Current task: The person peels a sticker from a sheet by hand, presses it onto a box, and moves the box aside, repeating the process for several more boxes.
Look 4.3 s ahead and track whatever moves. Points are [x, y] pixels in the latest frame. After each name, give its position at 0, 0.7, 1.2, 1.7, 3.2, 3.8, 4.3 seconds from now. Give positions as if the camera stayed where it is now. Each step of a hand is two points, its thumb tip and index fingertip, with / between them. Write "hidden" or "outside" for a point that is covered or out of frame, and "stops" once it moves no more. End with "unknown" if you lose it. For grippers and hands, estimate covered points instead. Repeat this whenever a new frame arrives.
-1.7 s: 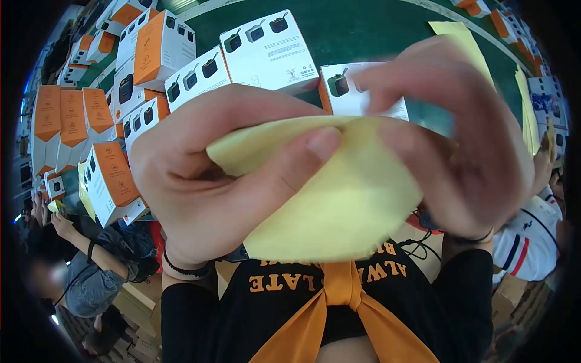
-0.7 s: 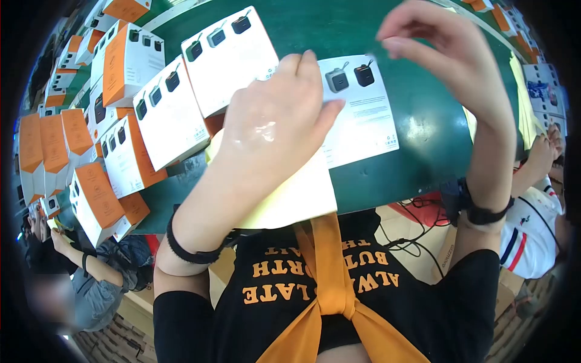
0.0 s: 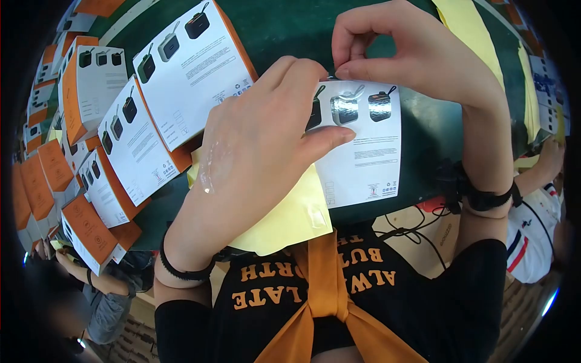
yellow sticker backing sheet: [283, 209] [265, 237] [150, 303] [111, 248] outside [206, 355] [259, 244]
white and orange speaker box: [354, 142] [360, 166] outside hidden hidden hidden hidden
left hand: [333, 132]/[312, 84] [335, 156]/[306, 45] [138, 219]/[79, 142] unknown
right hand: [353, 71]/[353, 67] [367, 197]/[354, 107] unknown

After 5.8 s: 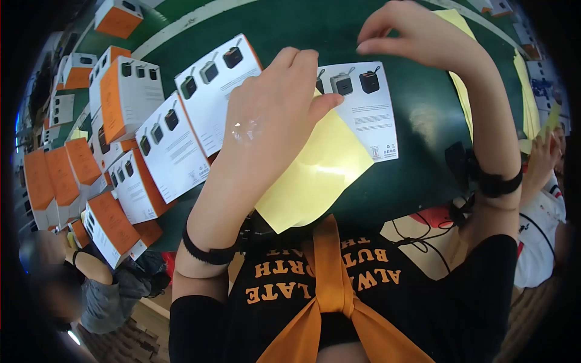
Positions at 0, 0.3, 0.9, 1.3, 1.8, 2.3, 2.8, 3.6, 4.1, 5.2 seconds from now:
yellow sticker backing sheet: [313, 172] [259, 212] [268, 341] [284, 259] [263, 288] [268, 290] [246, 314] [232, 317] [261, 315] [231, 319]
white and orange speaker box: [356, 111] [331, 155] stops
left hand: [320, 94]/[308, 65] [168, 105]/[164, 79] [259, 304]/[237, 291] [65, 226]/[62, 203] [135, 223]/[128, 179] [203, 269]/[204, 233] [178, 328]/[144, 190] [196, 289]/[169, 275] [249, 300]/[199, 296] [147, 275]/[185, 278]
right hand: [373, 57]/[376, 52] [368, 257]/[358, 108] outside/[171, 186] [339, 270]/[392, 181] [305, 311]/[296, 214] [303, 256]/[278, 238] [285, 274]/[238, 271] [238, 287]/[149, 256] [258, 302]/[233, 248] [305, 318]/[242, 320]

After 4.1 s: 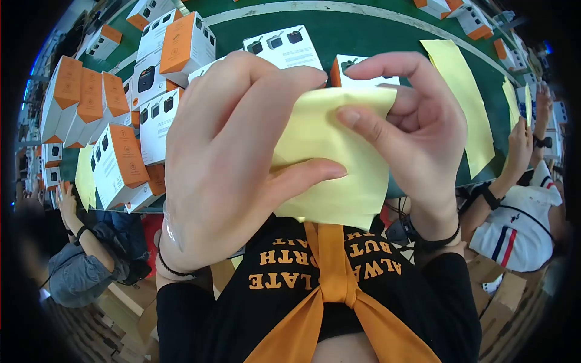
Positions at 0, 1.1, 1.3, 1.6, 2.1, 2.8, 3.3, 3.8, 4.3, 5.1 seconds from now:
yellow sticker backing sheet: [334, 152] [313, 141] [336, 102] [331, 96] [335, 128] [359, 143] [358, 171] [349, 152] [373, 136] [354, 106]
white and orange speaker box: [363, 77] [363, 77] [363, 77] [363, 77] [363, 77] [363, 77] [363, 77] [363, 77] [363, 77] [379, 80]
left hand: [309, 168]/[310, 87] [246, 85]/[262, 121] [216, 69]/[253, 76] [302, 88]/[302, 65] [295, 122]/[283, 98] [344, 170]/[322, 99] [344, 135]/[338, 117] [328, 117]/[334, 105] [366, 90]/[373, 85] [362, 73]/[351, 54]
right hand: [343, 119]/[350, 55] [380, 131]/[374, 47] [374, 75]/[362, 60] [382, 85]/[355, 63] [447, 113]/[385, 42] [385, 132]/[388, 120] [380, 137]/[378, 121] [361, 121]/[371, 109] [395, 120]/[403, 86] [399, 49]/[398, 41]

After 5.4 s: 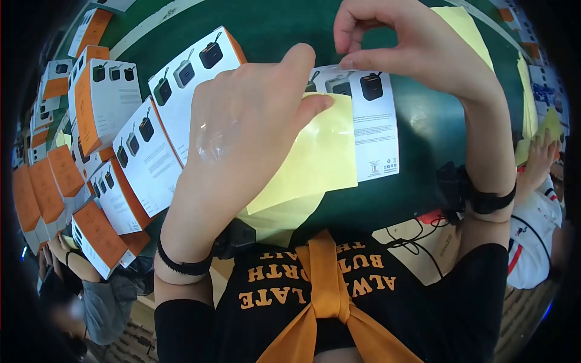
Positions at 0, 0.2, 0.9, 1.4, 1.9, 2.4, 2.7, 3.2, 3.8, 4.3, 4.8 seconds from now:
yellow sticker backing sheet: [310, 159] [311, 164] [291, 218] [206, 269] [205, 265] outside outside outside [299, 350] [290, 348] [290, 257]
white and orange speaker box: [361, 123] [358, 128] [364, 133] outside hidden hidden hidden hidden hidden hidden hidden
white and orange speaker box: [191, 82] [191, 82] [191, 82] [191, 82] [267, 119] [306, 150] stops
left hand: [321, 102]/[298, 74] [321, 109]/[298, 83] [314, 155]/[299, 91] [171, 212]/[158, 187] [173, 214]/[168, 189] outside outside outside [281, 345]/[265, 340] outside/[278, 317] [243, 202]/[269, 194]
right hand: [355, 67]/[359, 54] [346, 71]/[350, 57] [355, 143]/[340, 58] outside [251, 137]/[243, 71] outside/[357, 361] outside [347, 341]/outside [346, 333]/[346, 354] [349, 301]/[339, 347] [437, 221]/[456, 229]

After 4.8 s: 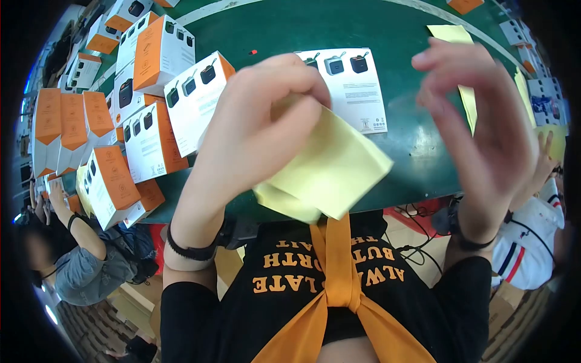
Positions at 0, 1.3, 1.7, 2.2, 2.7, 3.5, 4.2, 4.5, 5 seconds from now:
yellow sticker backing sheet: [327, 163] [296, 144] [202, 194] [178, 204] [204, 213] [330, 255] [299, 235] [301, 214] [314, 150]
white and orange speaker box: [345, 91] [343, 76] outside outside outside hidden hidden hidden hidden
white and orange speaker box: hidden outside outside outside [325, 84] [325, 103] [325, 103] [325, 103] [341, 93]
left hand: [301, 105]/[319, 106] [330, 78]/[306, 40] [219, 97]/[195, 49] [180, 104]/[166, 76] [183, 67]/[196, 67] [319, 256]/[332, 219] [290, 200]/[299, 193] [284, 173]/[297, 167] [312, 87]/[311, 82]
right hand: [430, 101]/[436, 83] [350, 86]/[347, 44] [346, 8]/outside outside [334, 64]/[330, 47] [373, 233]/[378, 226] [332, 205]/[317, 209] [335, 195]/[325, 200] [388, 58]/[387, 52]

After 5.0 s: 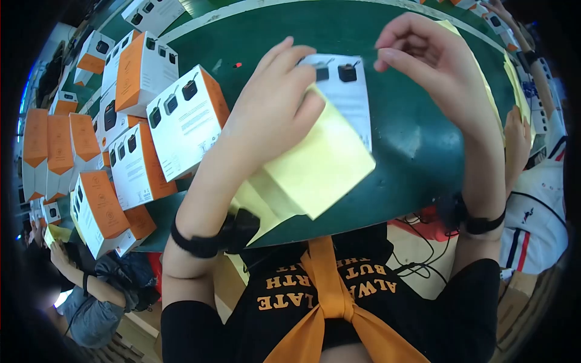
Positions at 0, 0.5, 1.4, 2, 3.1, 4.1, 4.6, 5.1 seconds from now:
yellow sticker backing sheet: [313, 163] [319, 180] [326, 183] [247, 217] [185, 269] outside [282, 210] [341, 180]
white and orange speaker box: [338, 98] [340, 125] [346, 130] [319, 39] outside outside outside hidden
white and orange speaker box: hidden hidden hidden outside [334, 63] [340, 68] [284, 81] hidden
white and orange speaker box: hidden hidden hidden outside outside [477, 59] [403, 80] hidden
clear round sticker: [372, 56] [330, 84] hidden hidden hidden hidden hidden hidden
left hand: [306, 93]/[304, 88] [327, 134]/[307, 81] [335, 130]/[313, 85] [225, 156]/[201, 146] [137, 184]/[131, 166] outside [306, 126]/[339, 83] unknown
right hand: [386, 53]/[384, 46] [340, 73]/[316, 36] [342, 75]/[343, 68] [362, 79]/[306, 10] [338, 50]/[311, 34] [448, 61]/[426, 47] [384, 92]/[389, 47] [443, 174]/[450, 73]

